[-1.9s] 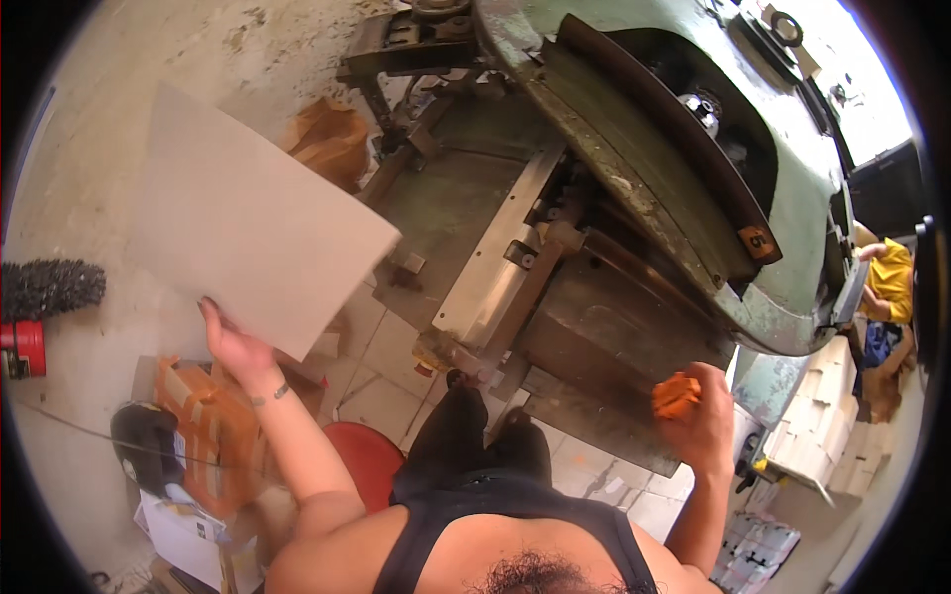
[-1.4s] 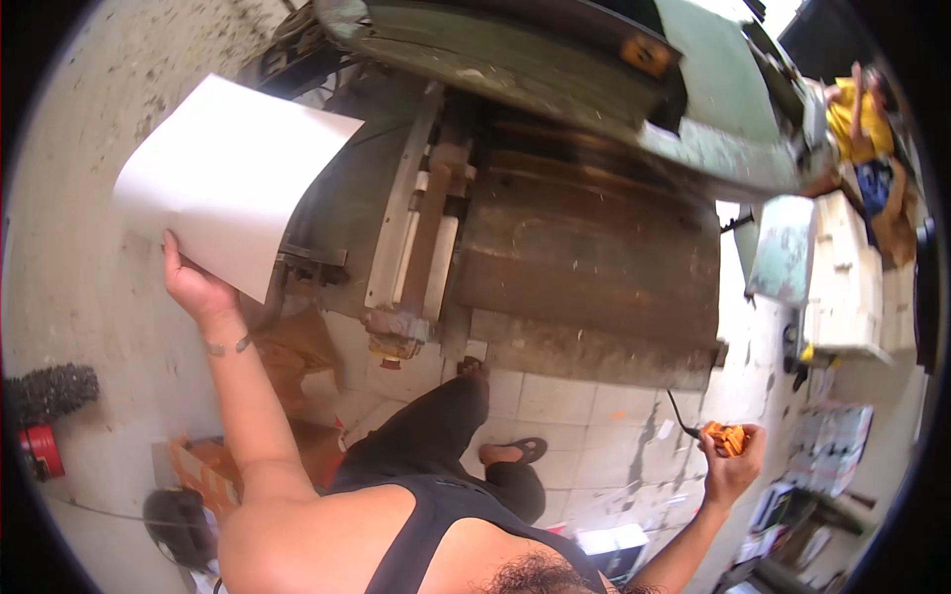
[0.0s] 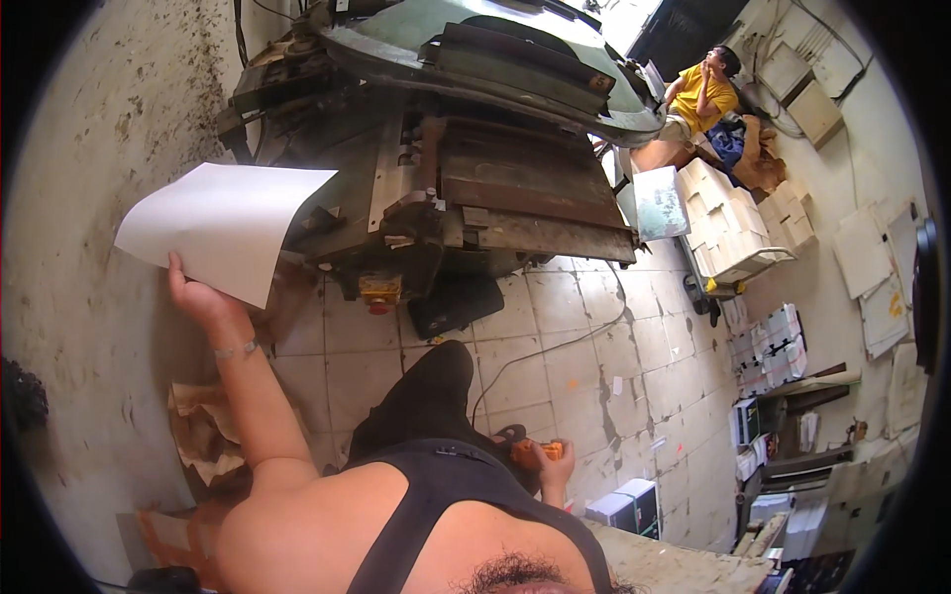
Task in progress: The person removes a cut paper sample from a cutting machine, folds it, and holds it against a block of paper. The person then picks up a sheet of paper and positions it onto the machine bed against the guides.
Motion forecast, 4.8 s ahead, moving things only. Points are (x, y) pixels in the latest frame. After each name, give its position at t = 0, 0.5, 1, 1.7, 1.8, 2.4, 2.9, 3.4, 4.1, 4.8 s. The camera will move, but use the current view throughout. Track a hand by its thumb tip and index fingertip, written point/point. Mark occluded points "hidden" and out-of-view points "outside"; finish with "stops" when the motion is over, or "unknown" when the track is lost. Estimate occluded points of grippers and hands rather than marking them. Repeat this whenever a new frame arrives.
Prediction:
white paper sheet: (223, 227) (235, 228) (240, 220) (260, 224) (262, 225) (276, 229) (278, 230) (270, 244) (261, 247) (310, 216)
orange corded pendant control: (541, 450) (531, 449) (511, 444) (504, 442) (504, 443) (507, 446) (528, 448) (616, 427) (630, 184) (573, 178)
left hand: (170, 254)/(184, 225) (177, 245)/(192, 220) (191, 234)/(208, 213) (210, 229)/(225, 212) (212, 229)/(226, 212) (226, 230)/(241, 214) (229, 233)/(243, 218) (223, 244)/(237, 230) (222, 249)/(228, 238) (233, 228)/(245, 203)
right hand: (531, 444)/(552, 444) (522, 441)/(543, 442) (503, 435)/(524, 436) (498, 433)/(518, 437) (500, 433)/(519, 438) (509, 436)/(523, 444) (552, 449)/(540, 452) (635, 434)/(623, 424) (633, 182)/(645, 189) (448, 231)/(458, 174)

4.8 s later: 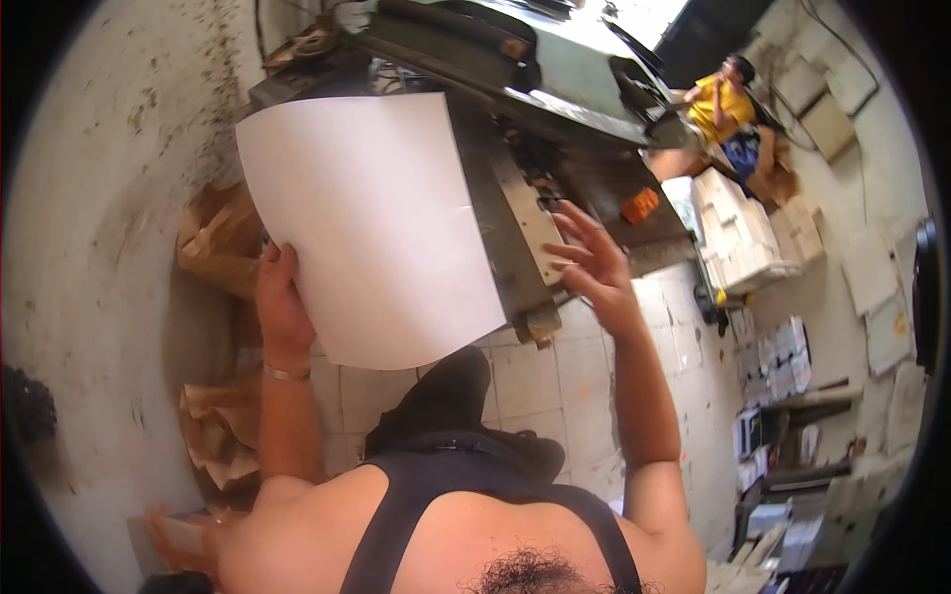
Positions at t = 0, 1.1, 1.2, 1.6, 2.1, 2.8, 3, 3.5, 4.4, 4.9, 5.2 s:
white paper sheet: (371, 230) (487, 329) (483, 327) (467, 307) (475, 192) (463, 200) stops
left hand: (285, 245)/(299, 213) (412, 311)/(405, 260) (407, 314)/(403, 268) (397, 303)/(386, 260) (369, 237)/(350, 213) (364, 381)/(359, 370) (363, 418)/(355, 406) (353, 491)/(343, 478) (364, 499)/(354, 496) (349, 478)/(345, 480) (331, 457)/(327, 459)
right hand: (561, 271)/(566, 206) (565, 363)/(575, 328) (560, 363)/(570, 330) (551, 355)/(579, 294) (546, 224)/(545, 193) (544, 256)/(553, 223) (525, 384)/(533, 364) (505, 432)/(511, 420) (452, 433)/(449, 418) (421, 473)/(443, 473) (419, 432)/(444, 424)

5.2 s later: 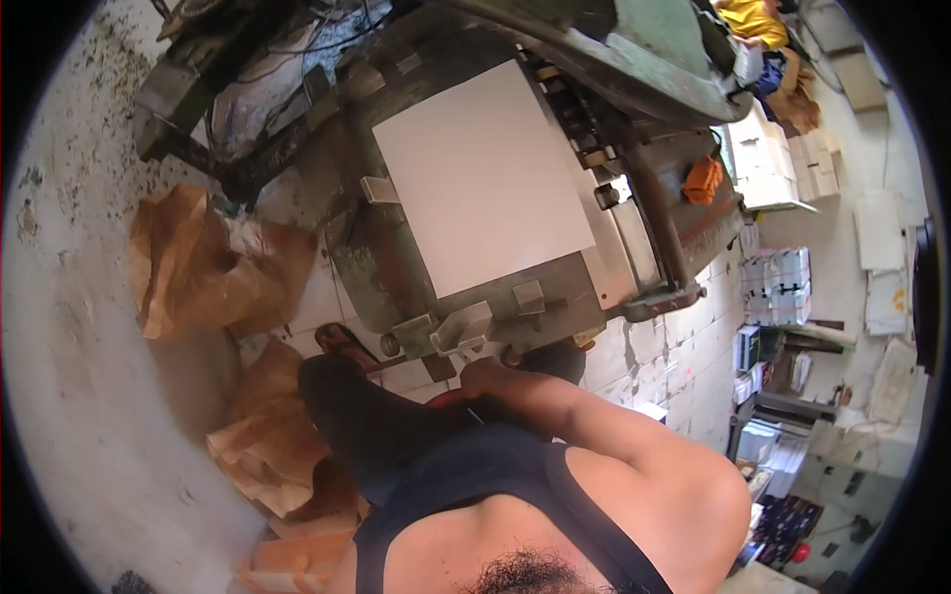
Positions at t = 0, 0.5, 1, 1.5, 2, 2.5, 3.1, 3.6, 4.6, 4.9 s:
white paper sheet: (483, 178) (483, 178) (483, 178) (483, 178) (483, 178) (483, 178) (483, 178) (483, 178) (503, 174) (504, 178)
left hand: (363, 436)/(359, 434) (347, 429)/(341, 425) (260, 343)/(263, 317) (251, 204)/(276, 169) (275, 184)/(305, 145) (238, 239)/(245, 197) (338, 185)/(320, 146) (339, 166)/(336, 144) (331, 185)/(350, 137) (331, 176)/(339, 175)
right hand: (448, 407)/(469, 385) (451, 375)/(454, 358) (546, 323)/(550, 312) (570, 257)/(580, 258) (570, 279)/(585, 270) (567, 283)/(582, 271) (570, 307)/(583, 283) (589, 322)/(597, 269) (605, 353)/(615, 267) (596, 326)/(599, 249)

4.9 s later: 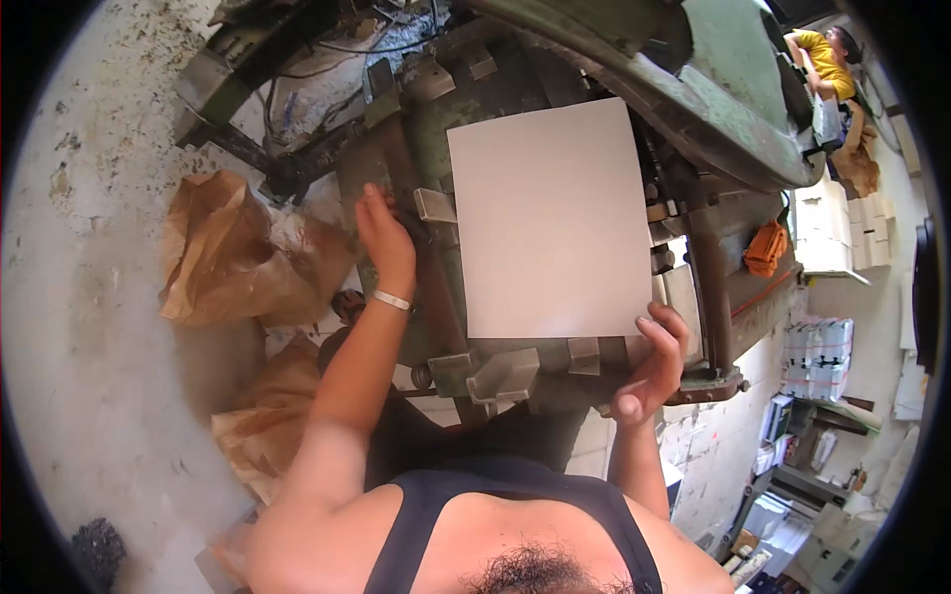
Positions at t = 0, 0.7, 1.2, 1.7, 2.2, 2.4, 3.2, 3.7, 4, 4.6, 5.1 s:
white paper sheet: (550, 221) (548, 218) (545, 224) (550, 221) (551, 222) (552, 217) (558, 212) (561, 208) (575, 210) (548, 190) (564, 195)
metal sliding side guide: (426, 82) (426, 82) (426, 82) (426, 82) (431, 86) (428, 85) (438, 100) (446, 105) (441, 114) stops
left hand: (368, 191)/(380, 190) (396, 236)/(358, 179) (348, 120)/(347, 124) (373, 111)/(367, 125) (397, 128)/(391, 97) (393, 124)/(390, 93) (403, 139)/(401, 105) (410, 142)/(407, 108) (402, 151)/(399, 115) (414, 346)/(419, 341) (411, 318)/(413, 326)
right hand: (620, 409)/(643, 317) (607, 395)/(626, 309) (606, 389)/(627, 308) (611, 383)/(632, 305) (591, 359)/(629, 304) (600, 320)/(630, 288) (600, 302)/(642, 259) (619, 290)/(653, 250) (658, 285)/(684, 264) (651, 258)/(664, 248) (654, 274)/(671, 249)

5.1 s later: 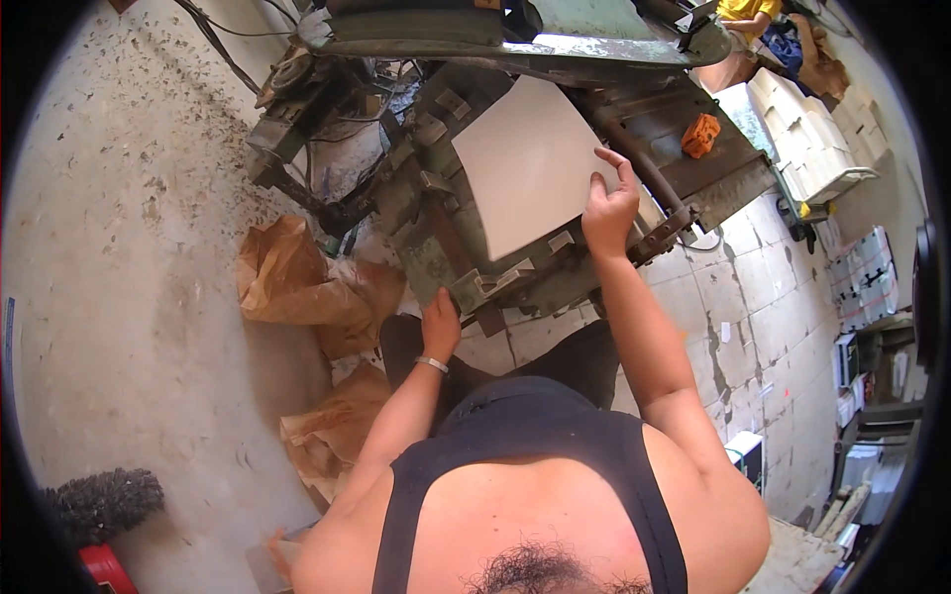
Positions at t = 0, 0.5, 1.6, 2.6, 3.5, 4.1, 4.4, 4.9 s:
white paper sheet: (530, 163) (532, 165) (510, 162) (513, 154) (507, 162) stops
metal sliding side guide: (505, 276) (495, 280) (481, 262) (471, 248) stops
left hand: (442, 288)/(448, 304) (438, 280)/(450, 314) (475, 286)/(452, 254) (478, 278)/(454, 245) stops
right hand: (596, 175)/(597, 151) (599, 180)/(602, 160) (591, 175)/(588, 153) (594, 168)/(589, 143) (555, 211)/(562, 188) (544, 241)/(550, 194) stops

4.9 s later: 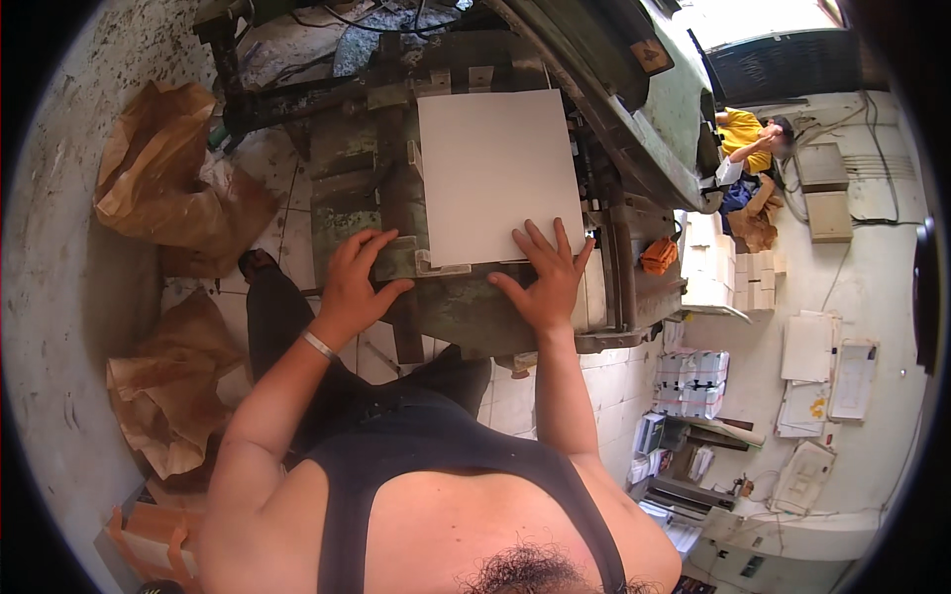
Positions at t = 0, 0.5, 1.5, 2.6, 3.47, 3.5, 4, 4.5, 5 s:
white paper sheet: (498, 177) (498, 174) (500, 172) (496, 173) (494, 169) (497, 169) (512, 154) stops
right hand: (489, 276)/(519, 236) (487, 275)/(517, 235) (487, 282)/(521, 227) (479, 289)/(533, 221) (484, 271)/(535, 223) (486, 271)/(538, 223) (363, 226)/(357, 176) (370, 199)/(368, 177) (391, 197)/(381, 172)

